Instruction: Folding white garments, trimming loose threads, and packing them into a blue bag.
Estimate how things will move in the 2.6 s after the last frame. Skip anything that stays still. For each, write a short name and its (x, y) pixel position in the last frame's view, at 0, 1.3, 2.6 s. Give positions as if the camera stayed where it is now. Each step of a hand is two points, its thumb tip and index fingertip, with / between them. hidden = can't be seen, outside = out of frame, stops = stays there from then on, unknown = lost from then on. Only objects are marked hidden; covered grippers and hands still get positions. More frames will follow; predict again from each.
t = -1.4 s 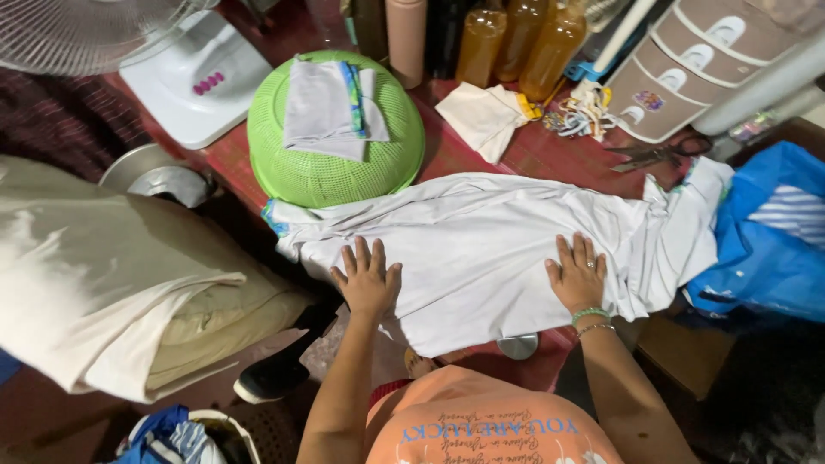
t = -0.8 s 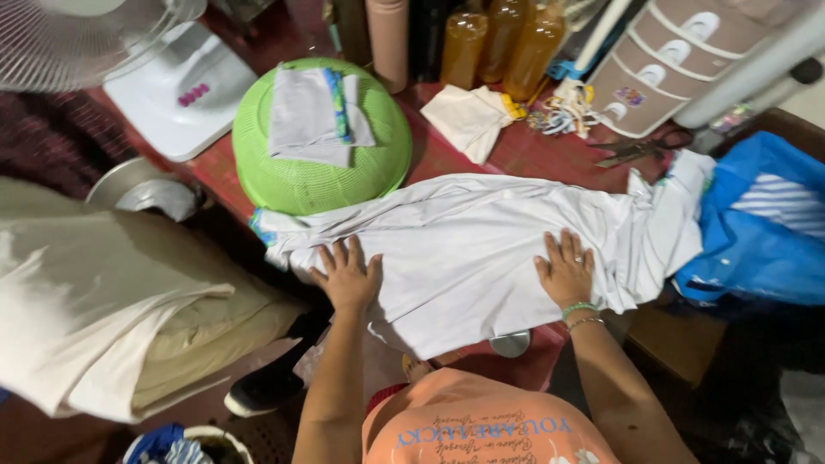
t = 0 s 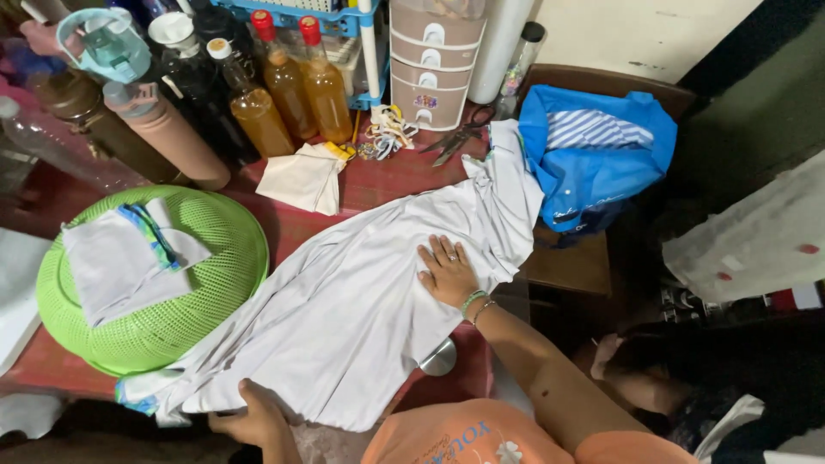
left hand: (242, 385)/(213, 410) (256, 359)/(213, 361) (275, 356)/(250, 348)
right hand: (420, 273)/(421, 244) (389, 298)/(386, 268) (386, 303)/(385, 273)

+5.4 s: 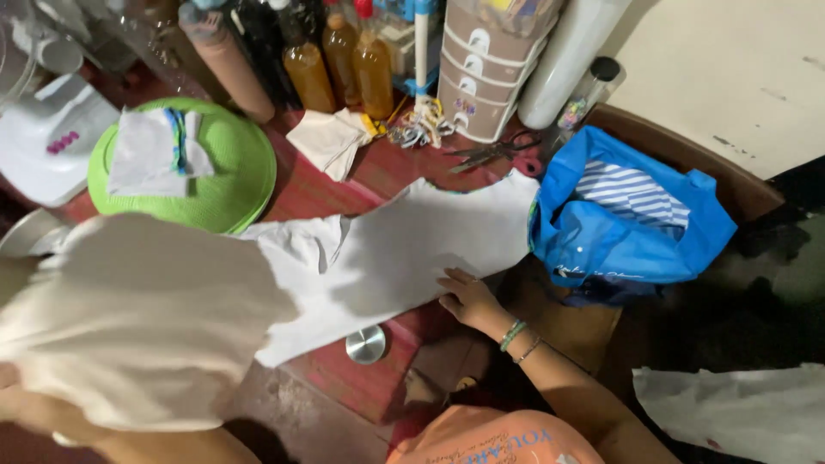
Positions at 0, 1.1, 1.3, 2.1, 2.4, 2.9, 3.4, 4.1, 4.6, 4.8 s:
cream garment with yellow collar: (148, 322) (346, 280) (359, 275) (370, 267) (346, 240) (325, 259) (361, 268) (346, 267) (331, 264) (333, 257)
left hand: (88, 338)/(57, 304) (316, 318)/(280, 335) (311, 312)/(291, 328) (277, 326)/(293, 325) (120, 277)/(140, 253) (49, 407)/(56, 345) (232, 339)/(211, 358) (336, 287)/(300, 281) (276, 343)/(267, 361) (256, 352)/(266, 356)
right hand: (442, 300)/(438, 279) (394, 256)/(391, 248) (433, 220)/(413, 210) (493, 224)/(484, 223) (516, 146)/(502, 143) (518, 226)/(512, 218) (544, 214)/(547, 201) (484, 236)/(499, 215) (471, 185)/(468, 175) (477, 177)/(478, 158)

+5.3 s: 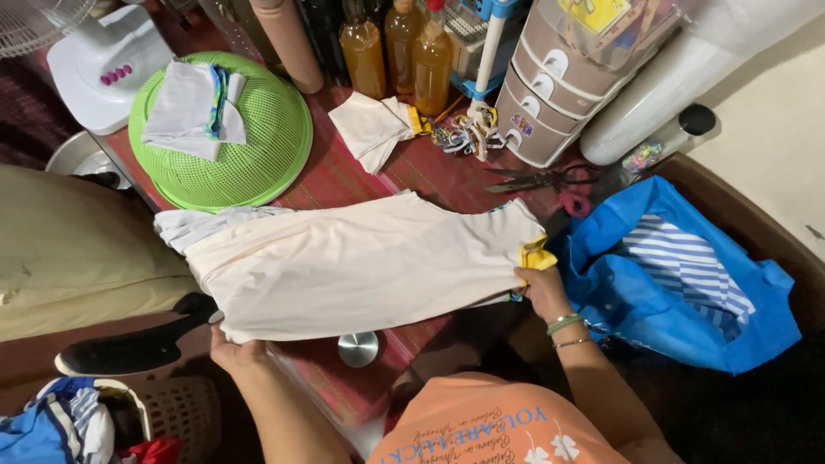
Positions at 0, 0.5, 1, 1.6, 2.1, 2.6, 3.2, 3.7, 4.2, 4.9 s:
cream garment with yellow collar: (361, 268) (336, 205) (362, 266) (362, 263) (358, 261) (354, 266) (353, 269) (354, 269) (358, 276) (353, 276)
left hand: (212, 328)/(229, 305) (95, 246)/(110, 220) (180, 319)/(206, 301) (218, 293)/(228, 306) (209, 297)/(224, 288) (209, 308)/(228, 310) (254, 312)/(233, 323) (267, 314)/(237, 318) (448, 313)/(439, 305) (460, 307)/(460, 306)
right hand: (518, 269)/(522, 257) (533, 201)/(541, 184) (505, 271)/(515, 267) (513, 271)/(520, 268) (522, 274)/(522, 274) (520, 245)/(531, 241) (511, 226)/(520, 227) (513, 225)/(526, 211) (512, 232)/(519, 228) (512, 227)/(518, 221)

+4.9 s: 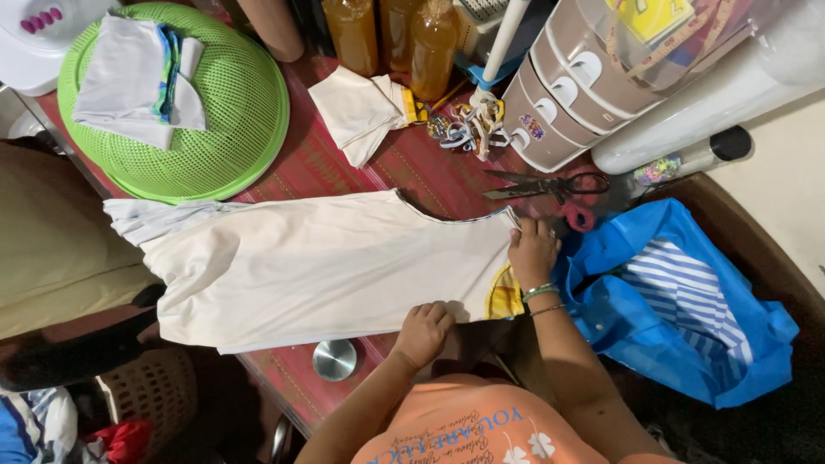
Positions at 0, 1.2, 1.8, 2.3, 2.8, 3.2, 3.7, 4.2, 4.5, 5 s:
white garment with blue-green trim: (148, 217) (148, 217) (167, 261) (231, 285) (248, 293) (255, 279) stops
cream garment with yellow collar: (335, 268) (332, 271) (373, 267) (461, 276) (463, 290) (452, 298) (452, 298) (453, 302) (446, 299) (447, 305)
left hand: (451, 322)/(451, 320) (400, 339)/(383, 304) (400, 325)/(379, 299) (429, 329)/(406, 293) (456, 339)/(437, 300) (385, 343)/(384, 323) (227, 387)/(212, 354) (213, 372)/(218, 368) (189, 322)/(192, 317) (207, 308)/(201, 293)
right hand: (512, 231)/(519, 225) (492, 255)/(511, 238) (573, 223)/(581, 201) (708, 225)/(710, 206) (676, 236)/(691, 218) (437, 286)/(447, 257) (427, 285)/(438, 253) (437, 280)/(450, 248) (446, 278)/(470, 255) (461, 278)/(486, 259)

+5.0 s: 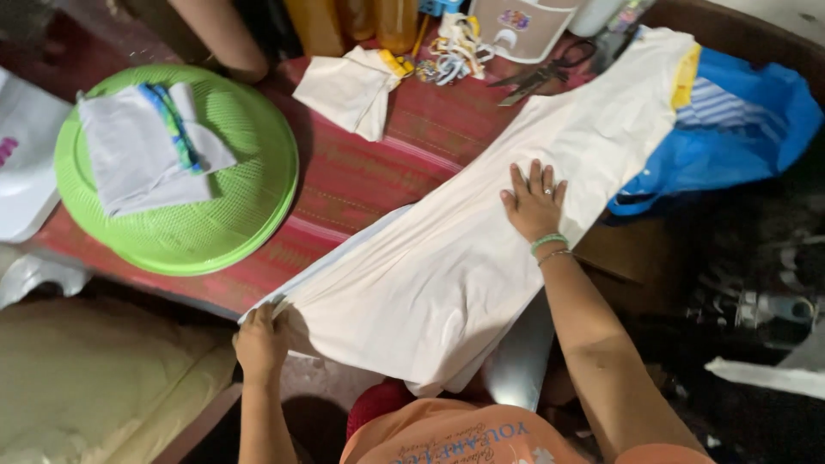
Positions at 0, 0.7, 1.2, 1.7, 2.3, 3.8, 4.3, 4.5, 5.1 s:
white garment with blue-green trim: (348, 247) (348, 247) (348, 247) (348, 247) (348, 247) (363, 250) (358, 248) (361, 247) (326, 253)
cream garment with yellow collar: (490, 232) (491, 244) (495, 260) (491, 241) (471, 243) (475, 228) (475, 229) (477, 236) (475, 237)
left hand: (285, 316)/(272, 306) (302, 289)/(292, 277) (434, 241)/(416, 231) (451, 225)/(444, 223) (532, 277)/(521, 244) (558, 224)/(533, 198) (560, 220)/(535, 194) (561, 220)/(536, 193) (527, 217)/(499, 196)
right hand: (503, 191)/(516, 166) (523, 249)/(546, 227) (598, 234)/(595, 231) (630, 194)/(617, 192) (669, 153)/(648, 144) (650, 111)/(646, 98) (656, 99)/(660, 85) (663, 90)/(654, 89) (674, 79)/(674, 81)

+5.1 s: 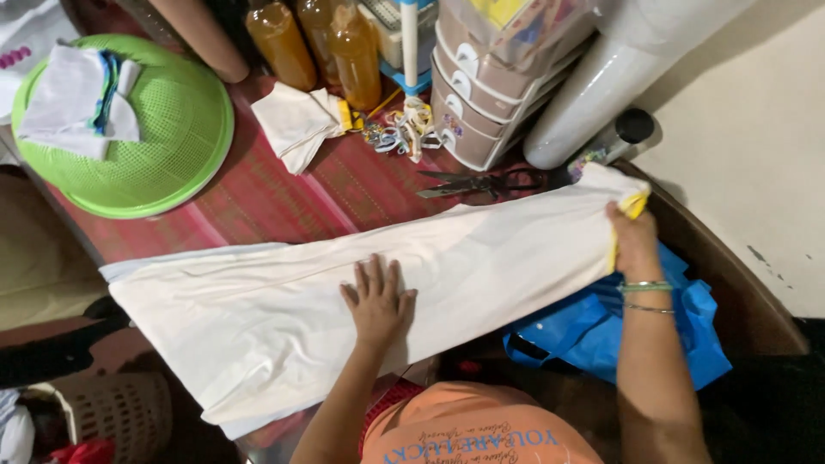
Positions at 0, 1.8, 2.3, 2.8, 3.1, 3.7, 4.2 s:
white garment with blue-green trim: (174, 259) (147, 313) (166, 300) (215, 267) (241, 283) (160, 321) (160, 321)
cream garment with yellow collar: (387, 290) (447, 279) (461, 282) (479, 286) (500, 284) (450, 279) (450, 279)
left hand: (415, 291)/(395, 260) (345, 224)/(338, 211) (434, 255)/(427, 219) (482, 277)/(474, 239) (506, 303)/(501, 259) (445, 307)/(428, 270) (313, 344)/(285, 315)

